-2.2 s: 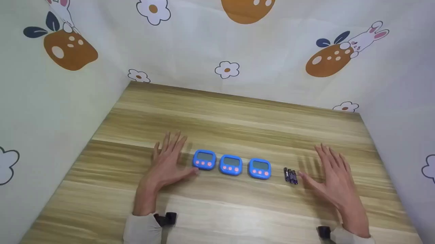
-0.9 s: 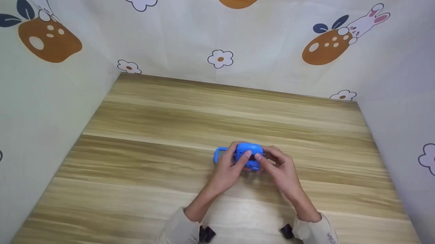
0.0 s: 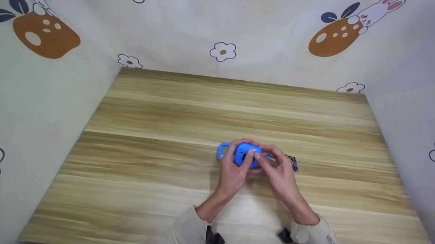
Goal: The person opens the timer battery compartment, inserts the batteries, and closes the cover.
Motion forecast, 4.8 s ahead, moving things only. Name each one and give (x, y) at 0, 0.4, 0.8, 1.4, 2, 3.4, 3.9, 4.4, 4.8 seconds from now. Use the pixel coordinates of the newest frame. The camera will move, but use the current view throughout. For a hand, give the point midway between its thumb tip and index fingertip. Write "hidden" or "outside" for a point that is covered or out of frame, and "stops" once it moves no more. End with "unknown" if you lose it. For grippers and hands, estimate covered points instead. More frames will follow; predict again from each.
blue battery cover: (256, 156) (256, 156) (259, 155) (277, 173) (276, 189) stops
black AAA battery: (287, 159) (287, 159) (287, 159) (287, 159) (287, 162) (258, 155) stops
left hand: (250, 149) (250, 150) (252, 150) (245, 150) (246, 151) (254, 155) (257, 158) (250, 159) (250, 159)
right hand: (254, 154) (254, 155) (256, 153) (278, 176) (285, 166) (258, 160) (261, 160) (266, 167) (271, 192)

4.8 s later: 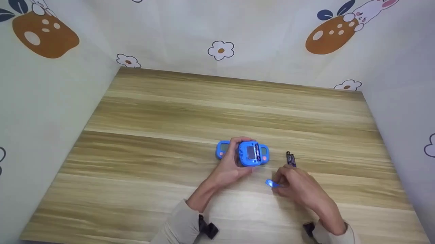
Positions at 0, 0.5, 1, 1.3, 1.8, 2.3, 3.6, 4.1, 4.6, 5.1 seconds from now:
blue digital timer: (249, 153) (252, 155) (252, 156) (252, 155) (252, 156) (253, 159) (253, 159) (202, 147) stops
blue digital timer: (224, 149) (224, 149) (224, 149) (224, 149) (224, 149) (224, 149) (224, 149) (224, 149) (225, 151) (246, 149)
blue battery cover: (273, 184) (267, 154) (260, 155) (260, 155) (260, 157) (261, 159) hidden hidden hidden hidden
left hand: (249, 156) (252, 158) (251, 158) (252, 158) (253, 159) (251, 161) (250, 161) (200, 151) (220, 152) (242, 152)
right hand: (271, 188) (267, 158) (260, 154) (262, 155) (264, 158) (261, 161) (255, 163) (206, 151) (232, 152) (251, 153)

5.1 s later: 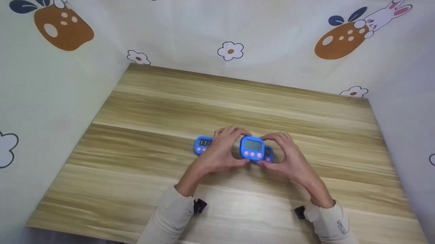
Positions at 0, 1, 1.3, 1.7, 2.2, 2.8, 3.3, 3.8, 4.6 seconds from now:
blue digital timer: (252, 148) (257, 157) (260, 154) (259, 157) (253, 161) (254, 161) (251, 156) (252, 157) (255, 157)
blue battery cover: hidden (259, 164) (268, 158) (268, 158) (263, 162) (268, 163) (283, 176) stops
black AAA battery: (292, 161) (292, 161) (292, 161) (292, 161) (292, 161) (292, 161) (292, 161) (289, 154) (263, 156)
left hand: (247, 152) (258, 160) (254, 157) (257, 159) (257, 157) (258, 156) (254, 151) (256, 153) (258, 156)
right hand: (256, 153) (267, 160) (273, 157) (266, 162) (263, 164) (268, 165) (284, 173) (284, 160) (263, 162)

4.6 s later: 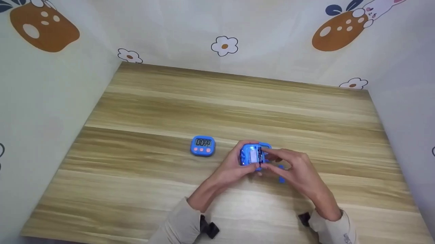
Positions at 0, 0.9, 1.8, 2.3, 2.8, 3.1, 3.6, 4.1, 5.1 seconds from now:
blue digital timer: (252, 156) (254, 156) (254, 157) (253, 157) (252, 159) (252, 159) (254, 164) (256, 166) (249, 152)
blue battery cover: (281, 174) (282, 172) (277, 162) (264, 157) (261, 160) (261, 161) (262, 166) (257, 174) hidden
left hand: (256, 155) (257, 159) (258, 157) (257, 153) (256, 153) (256, 152) (256, 161) (255, 168) (244, 156)
right hand: (261, 162) (279, 175) (274, 164) (262, 157) (260, 159) (262, 162) (264, 166) (263, 167) (252, 157)

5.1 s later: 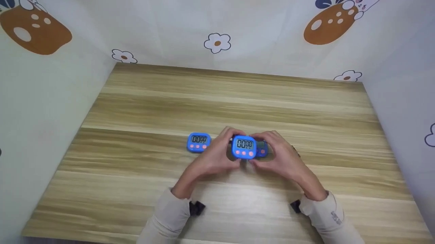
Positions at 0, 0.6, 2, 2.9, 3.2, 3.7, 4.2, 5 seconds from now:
blue digital timer: (244, 147) (231, 145) stops
blue battery cover: hidden hidden (258, 159) (262, 157) (262, 160) (263, 160) (263, 160) (284, 162)
left hand: (240, 151) (234, 146) (259, 154) (255, 152) (255, 154) (255, 153) stops
right hand: (247, 152) (246, 147) (259, 158) (259, 159) (258, 162) (258, 162) (260, 162) (289, 155)

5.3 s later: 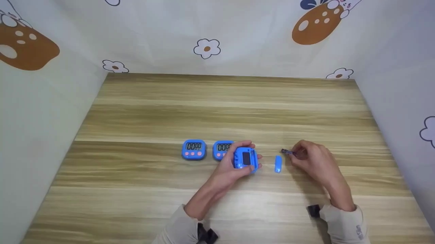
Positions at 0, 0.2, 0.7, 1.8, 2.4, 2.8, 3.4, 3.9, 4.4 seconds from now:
blue battery cover: (278, 164) (278, 164) (278, 164) (278, 164) (279, 166) (265, 161) (258, 161) stops
black AAA battery: (289, 152) (268, 153) (254, 158) (256, 160) (258, 161) (258, 160) hidden hidden hidden
right hand: (287, 157) (270, 158) (254, 168) (272, 160) (276, 169) (265, 163) (258, 164) stops

